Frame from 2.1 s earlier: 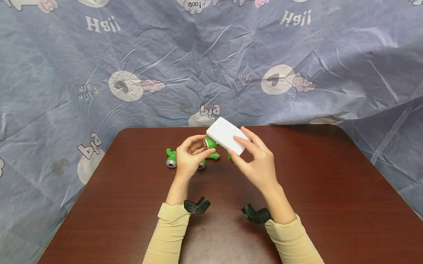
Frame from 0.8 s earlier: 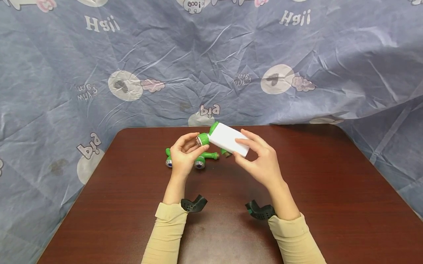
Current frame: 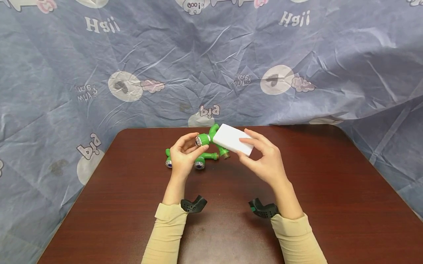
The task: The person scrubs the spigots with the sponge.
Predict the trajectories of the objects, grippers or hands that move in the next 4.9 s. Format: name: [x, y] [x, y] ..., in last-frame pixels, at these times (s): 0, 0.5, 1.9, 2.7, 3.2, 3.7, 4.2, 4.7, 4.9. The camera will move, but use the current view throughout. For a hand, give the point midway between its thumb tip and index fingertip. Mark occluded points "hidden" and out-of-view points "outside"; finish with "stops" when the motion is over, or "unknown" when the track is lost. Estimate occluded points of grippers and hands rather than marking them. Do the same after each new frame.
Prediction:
green spigot: [211, 137] [211, 141] [212, 152] [202, 148] [206, 153] [212, 153] [216, 145] [219, 128] [216, 146]
white sponge: [233, 140] [233, 138] [232, 137] [225, 149] [226, 144] [229, 142] [240, 131] [221, 144] [233, 136]
left hand: [207, 140] [209, 141] [214, 144] [206, 143] [207, 141] [210, 141] [211, 140] [215, 147] [214, 146]
right hand: [247, 146] [243, 146] [242, 147] [237, 155] [239, 152] [241, 151] [248, 143] [233, 152] [242, 146]

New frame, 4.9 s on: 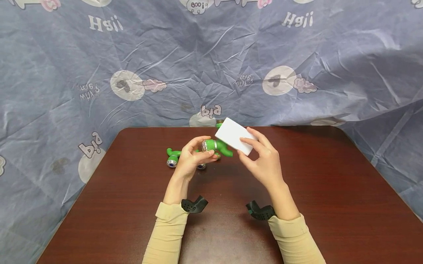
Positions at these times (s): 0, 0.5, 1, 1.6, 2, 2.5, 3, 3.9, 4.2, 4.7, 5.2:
green spigot: [219, 146] [216, 140] [215, 140] [214, 138] [208, 142] [207, 137] [207, 137] [176, 131] [162, 135] [153, 146] [153, 152]
white sponge: [235, 136] [240, 135] [237, 135] [241, 134] [232, 138] [232, 138] [234, 137] [260, 127] [263, 131] [261, 140] [260, 148]
left hand: [216, 145] [210, 142] [207, 140] [207, 139] [209, 139] [211, 141] [210, 139] [176, 139] [164, 142] [156, 152] [157, 157]
right hand: [244, 147] [249, 145] [248, 145] [252, 143] [246, 147] [245, 147] [245, 146] [267, 136] [269, 138] [268, 145] [266, 152]

